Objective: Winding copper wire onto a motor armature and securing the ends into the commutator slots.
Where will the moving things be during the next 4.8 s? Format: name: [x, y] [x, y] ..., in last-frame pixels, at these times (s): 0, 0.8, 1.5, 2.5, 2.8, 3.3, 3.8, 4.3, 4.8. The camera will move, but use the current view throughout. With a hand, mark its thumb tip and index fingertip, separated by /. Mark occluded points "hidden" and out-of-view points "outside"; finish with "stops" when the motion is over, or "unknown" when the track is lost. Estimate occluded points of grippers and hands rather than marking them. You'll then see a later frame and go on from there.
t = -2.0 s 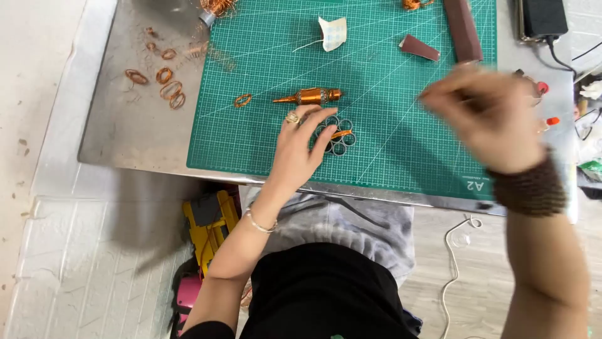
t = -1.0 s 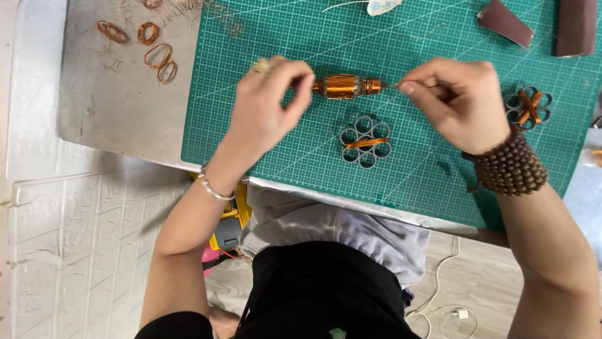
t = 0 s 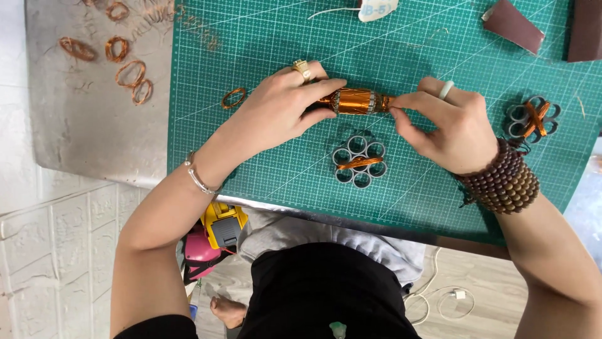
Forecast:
thin copper wire strand: [388, 106] [394, 105] [385, 113] [378, 127] [406, 111] [386, 119] [391, 115] [390, 114] [387, 119]
left hand: [331, 112]/[341, 80] [336, 117]/[342, 78] [370, 99]/[365, 108] [364, 113]/[370, 121] [339, 79]/[340, 64] [367, 115]/[367, 112] [329, 82]/[326, 84] [331, 98]/[330, 82] [333, 114]/[341, 83]
right hand: [393, 110]/[396, 102] [399, 105]/[400, 103] [395, 120]/[395, 111] [386, 133]/[381, 127] [420, 113]/[418, 111] [398, 127]/[396, 115] [398, 123]/[401, 114] [396, 122]/[398, 116] [394, 125]/[394, 120]

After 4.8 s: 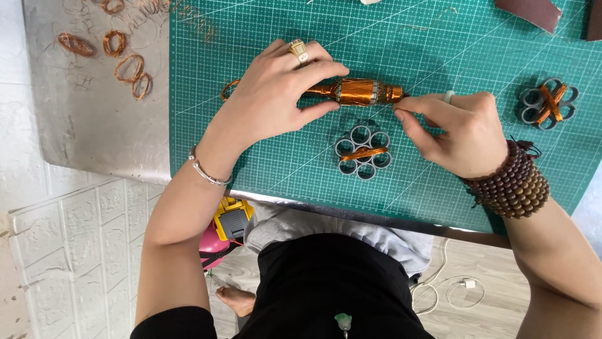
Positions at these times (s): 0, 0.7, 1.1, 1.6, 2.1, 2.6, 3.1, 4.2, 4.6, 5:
thin copper wire strand: [392, 107] [391, 106] [389, 104] [388, 103] [382, 101] [379, 100] [384, 99] hidden hidden hidden
right hand: [400, 114]/[400, 108] [398, 112]/[401, 106] [397, 107]/[397, 103] [392, 104]/[395, 101] [388, 98]/[393, 101] [381, 98]/[390, 98] [385, 97]/[393, 95] [385, 92]/[385, 101] [386, 94]/[388, 101] [385, 93]/[386, 95]

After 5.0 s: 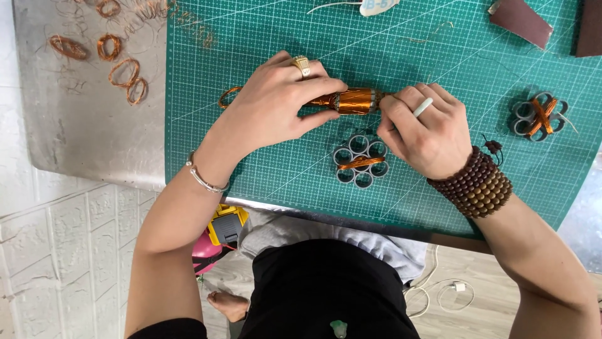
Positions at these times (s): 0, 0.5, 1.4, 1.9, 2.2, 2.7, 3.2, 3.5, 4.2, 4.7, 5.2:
copper-wound motor armature: [355, 101] [358, 102] [383, 105] [385, 110] stops
thin copper wire strand: hidden hidden [389, 114] [404, 113] [387, 120] [403, 117] [424, 98] [427, 93] [424, 100] [384, 106] [388, 122]
left hand: [336, 113]/[343, 87] [337, 112]/[344, 88] [378, 124]/[379, 105] [363, 100]/[362, 98] [375, 116]/[372, 116] [342, 89]/[343, 97] [353, 107]/[375, 70] [369, 111]/[376, 106] [369, 105]/[372, 104] [378, 110]/[376, 102] [372, 114]/[371, 121]
right hand: [384, 103]/[385, 106] [384, 104]/[386, 108] [392, 118]/[398, 117] [411, 119]/[411, 111] [390, 128]/[392, 127] [406, 125]/[407, 128] [420, 114]/[418, 119] [413, 127]/[414, 130] [414, 130]/[413, 132] [383, 113]/[388, 101] [393, 128]/[386, 124]

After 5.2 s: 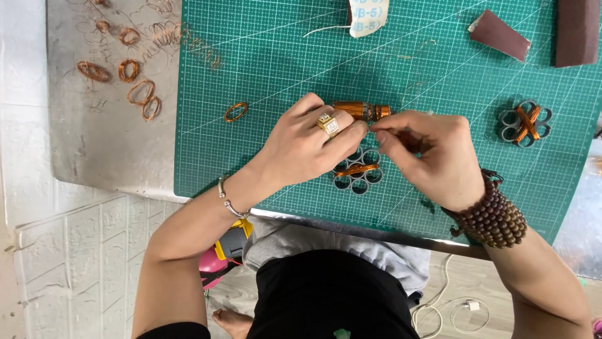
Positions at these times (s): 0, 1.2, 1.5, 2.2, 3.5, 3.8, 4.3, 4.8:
thin copper wire strand: [373, 128] [389, 111] [389, 111] [388, 110] [381, 106] [368, 117] [376, 121] [377, 106]
left hand: [358, 122]/[357, 128] [342, 114]/[343, 108] [336, 131]/[335, 98] [332, 124]/[335, 100] [372, 129]/[367, 124] [367, 116]/[359, 113] [357, 120]/[352, 120] [330, 129]/[333, 105]
right hand: [378, 134]/[371, 131] [394, 125]/[393, 119] [392, 126]/[393, 122] [396, 119]/[397, 118] [386, 109]/[387, 108] [365, 119]/[375, 112] [379, 129]/[382, 124] [382, 127]/[387, 128]

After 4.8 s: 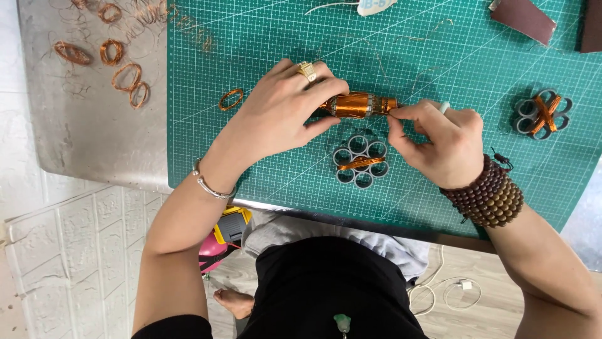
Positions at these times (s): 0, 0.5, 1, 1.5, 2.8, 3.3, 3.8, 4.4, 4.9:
thin copper wire strand: [388, 94] [385, 88] [383, 85] [383, 83] [380, 80] [381, 77] [381, 76] [381, 74] [386, 76]
right hand: [392, 118]/[398, 119] [393, 115]/[398, 113] [389, 117]/[390, 110] [396, 116]/[397, 112] [386, 111]/[385, 113] [388, 109]/[394, 114] [389, 109]/[392, 111] [380, 110]/[383, 111] [386, 108]/[390, 112]

